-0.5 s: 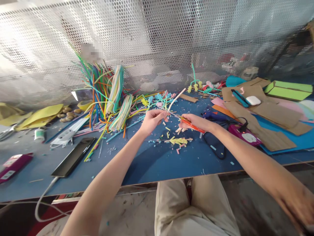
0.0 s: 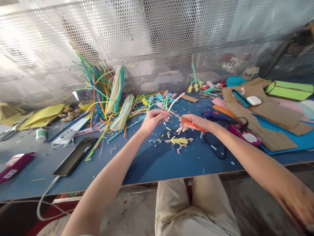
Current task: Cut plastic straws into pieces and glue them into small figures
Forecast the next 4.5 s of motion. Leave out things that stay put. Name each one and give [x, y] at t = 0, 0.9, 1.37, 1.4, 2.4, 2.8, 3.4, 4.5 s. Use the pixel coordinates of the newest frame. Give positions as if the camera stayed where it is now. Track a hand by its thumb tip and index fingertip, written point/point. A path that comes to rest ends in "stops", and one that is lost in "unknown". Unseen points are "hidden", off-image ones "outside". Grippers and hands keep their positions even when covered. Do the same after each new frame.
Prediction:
orange and yellow scissors: [186, 121] [187, 119] [190, 109] [190, 109] [188, 111] [187, 111] [184, 116] [185, 120]
pale pink straw: [176, 101] [169, 112] [169, 112] [169, 112] [167, 114] [167, 104] [171, 99] [178, 102]
left hand: [168, 114]/[170, 116] [170, 116]/[172, 119] [178, 123]/[175, 125] [176, 121]/[173, 123] [159, 117]/[159, 117] [158, 112]/[158, 113] [162, 110]/[161, 113] [169, 113]/[170, 115]
right hand: [179, 127]/[184, 125] [183, 125]/[189, 121] [185, 114]/[191, 113] [185, 114]/[190, 113] [183, 116]/[188, 115] [181, 116]/[188, 116] [178, 122]/[187, 120] [179, 127]/[185, 124]

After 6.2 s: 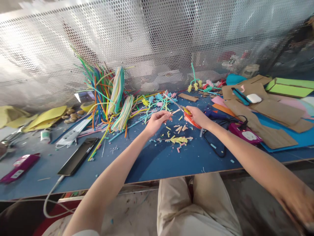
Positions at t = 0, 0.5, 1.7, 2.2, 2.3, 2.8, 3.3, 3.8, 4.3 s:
orange and yellow scissors: [186, 113] [188, 108] [195, 108] stops
pale pink straw: [175, 112] [177, 119] stops
bunch of yellow straw pieces: [179, 140] [179, 140] [179, 140] [179, 140] [179, 140] [176, 136] [167, 115] stops
left hand: [171, 115]/[172, 117] [174, 124]/[177, 123] [174, 127]/[176, 127] [165, 124]/[165, 125] [163, 128]/[163, 128] [169, 139]/[168, 140] [165, 125]/[165, 127] [158, 121]/[159, 120] [178, 130]/[177, 129]
right hand: [184, 118]/[189, 116] [186, 113]/[190, 113] [181, 128]/[184, 127] [185, 126]/[187, 125] [186, 128]/[187, 125] [182, 137]/[183, 136] [188, 124]/[191, 125] [186, 129]/[186, 129] [183, 129]/[183, 130]

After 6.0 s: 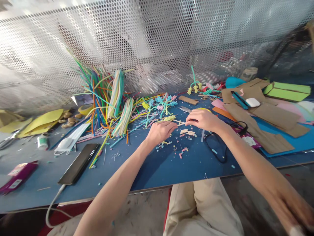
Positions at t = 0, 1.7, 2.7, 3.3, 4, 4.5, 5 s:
dark blue glue gun: hidden hidden [196, 122] [194, 129] [192, 131] stops
pale pink straw: [181, 124] [179, 127] [178, 133] [179, 136] [180, 138] stops
left hand: [176, 127]/[176, 126] [171, 131]/[171, 129] [171, 135]/[172, 137] [171, 137]/[172, 139] stops

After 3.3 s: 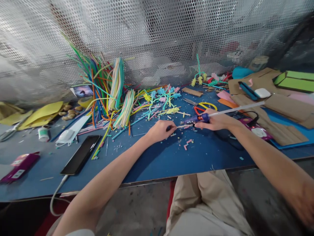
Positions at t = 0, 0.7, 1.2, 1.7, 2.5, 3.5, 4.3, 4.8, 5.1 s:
dark blue glue gun: [200, 119] [198, 122] [197, 122] [198, 122] [208, 110] [229, 106] stops
right hand: [195, 127]/[205, 129] [194, 128]/[205, 129] [194, 129]/[204, 129] [194, 129]/[206, 128] [200, 116]/[205, 120] [188, 124]/[188, 122] [193, 111]/[192, 113] [193, 111]/[189, 109] [185, 120]/[185, 122]

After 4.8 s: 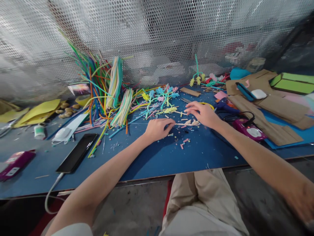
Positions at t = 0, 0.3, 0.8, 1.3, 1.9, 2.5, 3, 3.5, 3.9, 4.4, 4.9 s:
pale pink straw: [182, 125] [178, 122] [180, 122] [179, 122] [178, 123] [178, 122] stops
right hand: [189, 111]/[186, 109] [182, 120]/[182, 122] [182, 118]/[183, 121] [181, 122]/[179, 124] [181, 122]/[178, 124] [180, 122]/[178, 124] [181, 121]/[181, 123] [181, 123]/[179, 123] [181, 121]/[181, 124] stops

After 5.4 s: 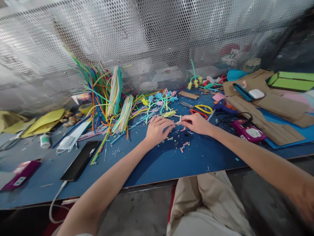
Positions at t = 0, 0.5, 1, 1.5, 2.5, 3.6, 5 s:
left hand: [173, 126]/[174, 126] [172, 125]/[172, 126] [172, 125]/[173, 125] [173, 126]/[174, 124] [174, 127]/[175, 126] [168, 122]/[169, 121] [172, 127]/[171, 125]
right hand: [180, 124]/[182, 127] [180, 124]/[181, 128] [180, 125]/[181, 128] [180, 124]/[182, 128] [180, 125]/[179, 128] [182, 120]/[181, 116] [177, 122]/[175, 121]

